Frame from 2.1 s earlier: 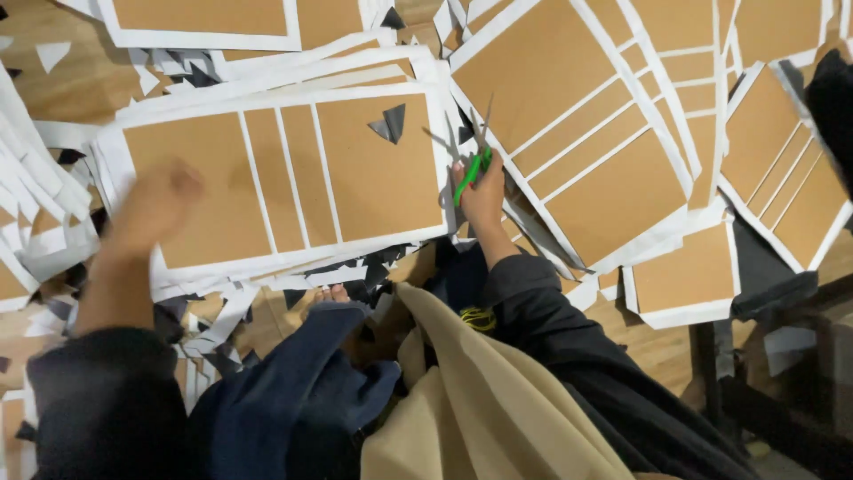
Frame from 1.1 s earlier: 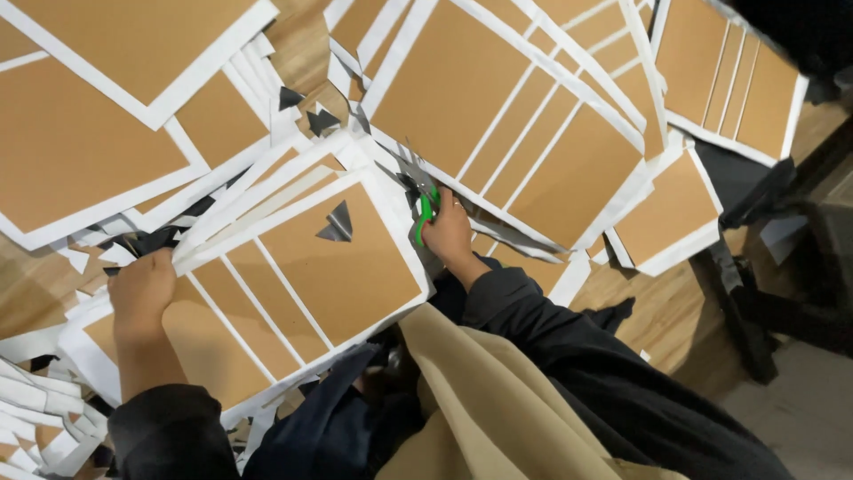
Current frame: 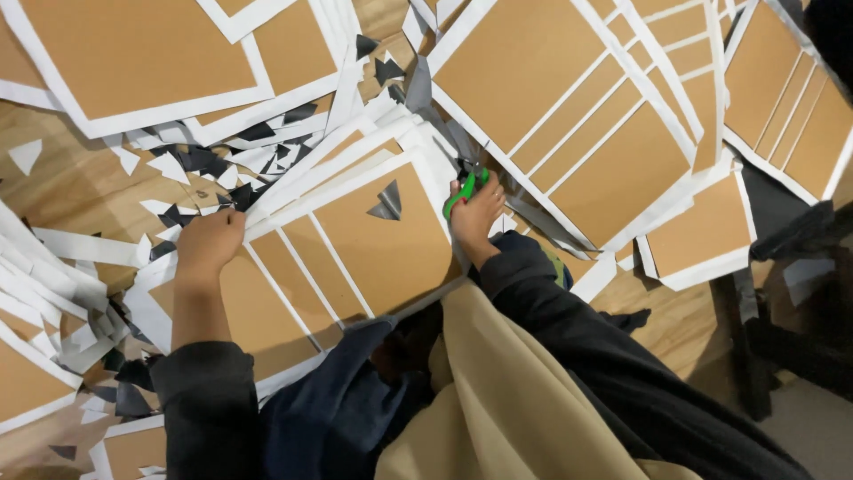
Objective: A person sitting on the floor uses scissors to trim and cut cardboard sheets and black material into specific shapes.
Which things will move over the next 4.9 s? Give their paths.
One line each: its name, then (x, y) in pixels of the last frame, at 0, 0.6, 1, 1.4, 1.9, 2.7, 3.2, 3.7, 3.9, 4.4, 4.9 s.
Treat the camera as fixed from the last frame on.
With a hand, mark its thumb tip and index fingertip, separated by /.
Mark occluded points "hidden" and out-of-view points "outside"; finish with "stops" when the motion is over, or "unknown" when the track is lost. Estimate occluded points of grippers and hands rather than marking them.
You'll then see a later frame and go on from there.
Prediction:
green-handled scissors: (471, 176) (483, 174) (478, 177) (479, 185) (478, 179) (430, 270) (459, 237) (468, 242) (461, 236) (477, 229) (477, 301)
cardboard cover sheet with black backing: (304, 277) (320, 274) (316, 280) (315, 281) (317, 276) (317, 276) (318, 281) (310, 275) (318, 309) (355, 259) (361, 309)
stack of white-edged cardboard sheets: (300, 265) (308, 261) (309, 269) (314, 271) (316, 291) stops
black triangular scrap: (386, 203) (386, 203) (386, 203) (386, 203) (386, 203) (403, 257) hidden hidden hidden hidden hidden
left hand: (235, 218)/(239, 230) (239, 206)/(236, 211) (248, 207)/(254, 213) (258, 218)/(259, 219) (280, 282)/(247, 262) (256, 365)/(226, 374) (254, 371)/(229, 387) (229, 395)/(226, 395) (219, 435)/(216, 441) (361, 323)/(345, 298) (367, 314)/(318, 309)
right hand: (455, 186)/(489, 173) (460, 178)/(495, 170) (460, 183)/(492, 176) (466, 197)/(495, 187) (476, 202)/(491, 184) (445, 294)/(440, 257) (462, 261)/(465, 234) (470, 266)/(471, 240) (466, 259)/(466, 235) (457, 256)/(461, 231) (466, 312)/(470, 285)

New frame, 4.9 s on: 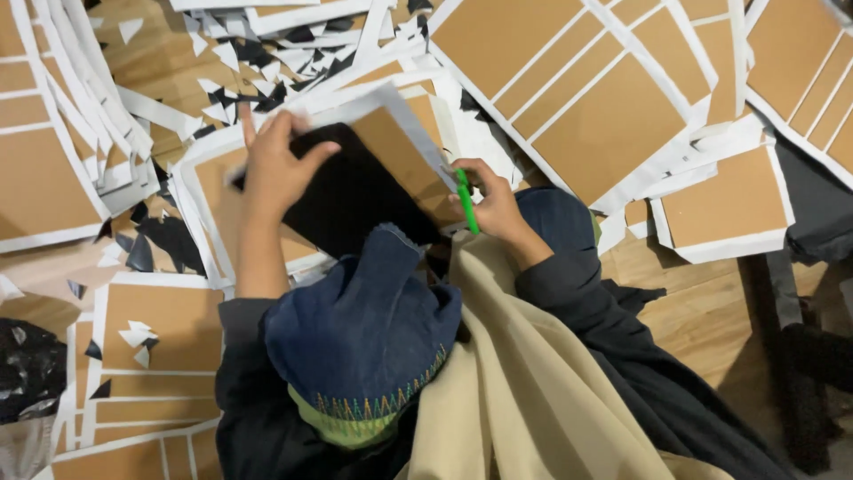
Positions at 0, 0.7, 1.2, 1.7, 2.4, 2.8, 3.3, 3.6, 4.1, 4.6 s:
green-handled scissors: (461, 185) (468, 184) (476, 190) (473, 192) (472, 191) (471, 190) (463, 186) (455, 182) (446, 171) (456, 186)
cardboard cover sheet with black backing: (353, 187) (343, 186) (348, 192) (347, 198) (343, 197) (342, 197) (348, 197) (347, 197) (352, 192) (387, 111)
left hand: (348, 143)/(307, 128) (237, 171)/(246, 190) (242, 176)/(253, 197) (245, 179)/(257, 199) (242, 182)/(255, 204) (241, 182)/(253, 204) (249, 181)/(261, 200) (250, 186)/(264, 202) (253, 183)/(264, 194) (379, 229)/(362, 206)
right hand: (450, 198)/(455, 164) (467, 221)/(452, 198) (471, 224)/(461, 194) (472, 228)/(461, 194) (470, 227)/(460, 195) (471, 229)/(464, 198) (458, 221)/(453, 192) (448, 219)/(447, 187) (415, 203)/(426, 164) (432, 165)/(439, 167)

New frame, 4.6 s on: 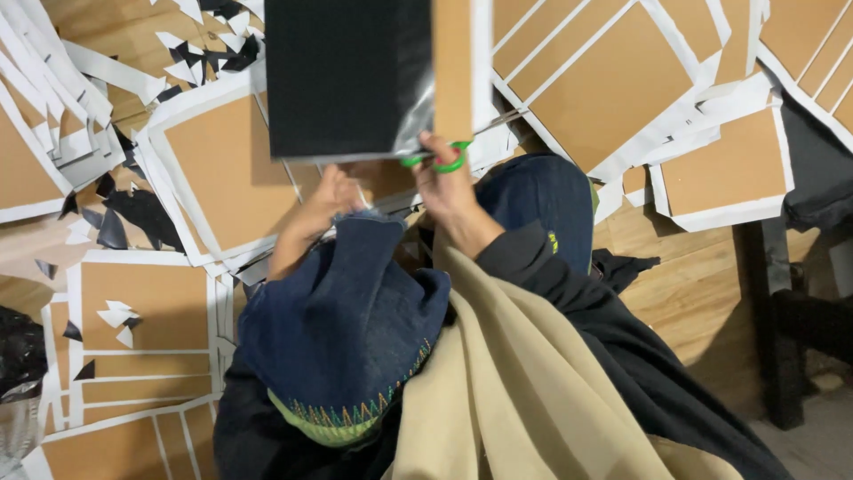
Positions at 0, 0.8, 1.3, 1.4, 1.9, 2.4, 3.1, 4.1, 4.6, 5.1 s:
green-handled scissors: (450, 152) (454, 151) (448, 154) (450, 153) (452, 151) (452, 138) (479, 126) (380, 177) (450, 146) (456, 165)
cardboard cover sheet with black backing: (373, 67) (276, 122) (272, 123) (273, 122) (284, 124) (302, 119) (367, 120) (317, 118) (296, 163) (307, 154)
left hand: (369, 199)/(350, 174) (271, 206)/(267, 179) (274, 213)/(265, 179) (273, 215)/(265, 178) (277, 216)/(272, 179) (293, 209)/(292, 177) (333, 202)/(332, 177) (304, 181)/(268, 171) (205, 172)/(171, 163) (217, 170)/(201, 153)
right hand: (424, 129)/(432, 131) (447, 188)/(437, 158) (443, 189)/(437, 164) (440, 188)/(437, 165) (441, 181)/(439, 159) (435, 154)/(439, 156) (449, 144)/(461, 129) (364, 214)/(370, 168) (444, 185)/(435, 138) (462, 211)/(438, 163)

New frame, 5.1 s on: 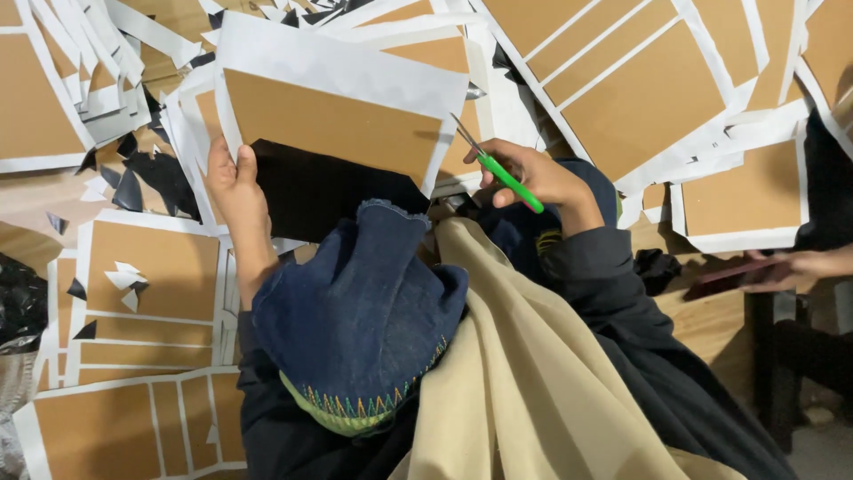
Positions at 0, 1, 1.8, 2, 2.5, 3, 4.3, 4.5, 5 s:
green-handled scissors: (488, 161) (485, 153) (471, 144) (471, 143) (479, 130) (498, 122) (469, 166) (474, 165) (434, 177)
cardboard cover sheet with black backing: (336, 136) (343, 139) (353, 142) (358, 144) (364, 143) (372, 142) (346, 85) (377, 83) (351, 88)
left hand: (245, 142)/(230, 122) (248, 142)/(238, 122) (265, 147)/(251, 128) (274, 145)/(257, 128) (278, 147)/(264, 127) (285, 145)/(273, 126) (334, 177)/(343, 173) (299, 171)/(304, 165) (334, 158)/(330, 150)
right hand: (491, 208)/(469, 158) (488, 199)/(475, 157) (461, 186)/(458, 139) (452, 182)/(457, 140) (459, 163)/(467, 125) (473, 152)/(480, 115) (436, 147)/(446, 157) (435, 149)/(450, 159) (399, 188)/(409, 182)

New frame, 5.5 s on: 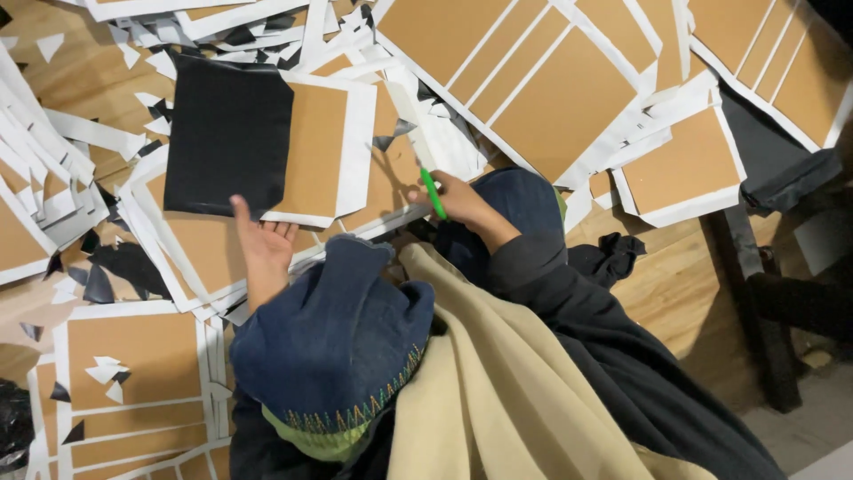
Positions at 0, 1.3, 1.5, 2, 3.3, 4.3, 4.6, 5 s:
green-handled scissors: (426, 177) (418, 168) (420, 167) (424, 165) (419, 162) (426, 165) (443, 150) (446, 154)
cardboard cover sheet with black backing: (267, 141) (247, 135) (246, 136) (256, 138) (278, 146) (313, 151) (319, 148) (273, 157)
left hand: (235, 197)/(262, 201) (249, 214)/(238, 197) (251, 216)/(242, 199) (258, 216)/(253, 200) (275, 216)/(272, 198) (311, 239)/(285, 198) (304, 219)/(296, 199) (160, 242)/(148, 244)
right hand: (407, 194)/(419, 183) (417, 196)/(411, 181) (417, 197)/(412, 180) (415, 192)/(420, 182) (404, 179)/(408, 180) (404, 189)/(421, 176) (419, 170)/(434, 155) (417, 171)/(442, 159)

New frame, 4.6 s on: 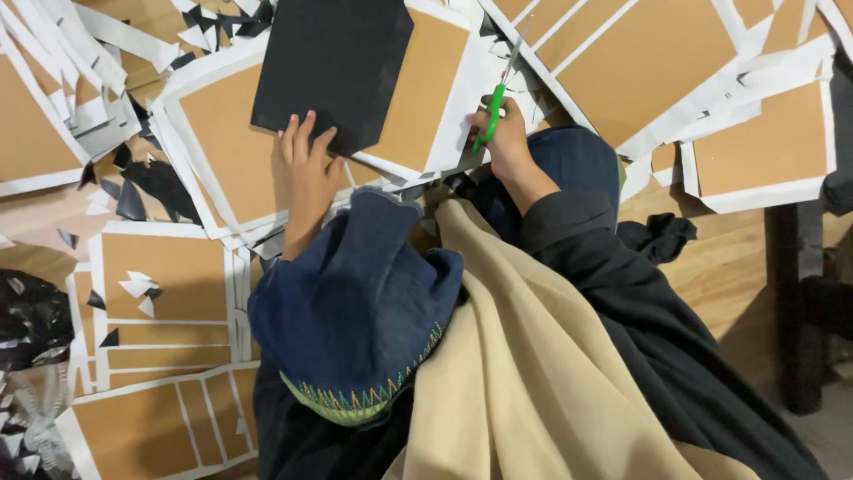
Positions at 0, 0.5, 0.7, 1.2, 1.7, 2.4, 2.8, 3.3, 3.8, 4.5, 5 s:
green-handled scissors: (497, 97) (500, 103) (485, 108) (609, 45) (695, 61) (434, 114) stops
cardboard cover sheet with black backing: (363, 80) (314, 85) (313, 107) (338, 25) (675, 9) stops
left hand: (341, 157)/(334, 135) (193, 164)/(180, 165) (252, 172)/(229, 172) (276, 98)/(261, 81) (264, 176)/(235, 169) (264, 184)/(221, 191) (264, 184)/(217, 190) (262, 183)/(219, 189) (262, 183)/(217, 191) (263, 187)/(215, 195) (266, 186)/(215, 202)
right hand: (468, 117)/(485, 103) (466, 118)/(494, 108) (457, 135)/(481, 117) (565, 64)/(627, 31) (666, 48)/(712, 37) (449, 143)/(448, 109) (442, 148)/(440, 117) (443, 147)/(439, 117) (447, 148)/(440, 118) (439, 157)/(438, 114) (444, 156)/(441, 114)

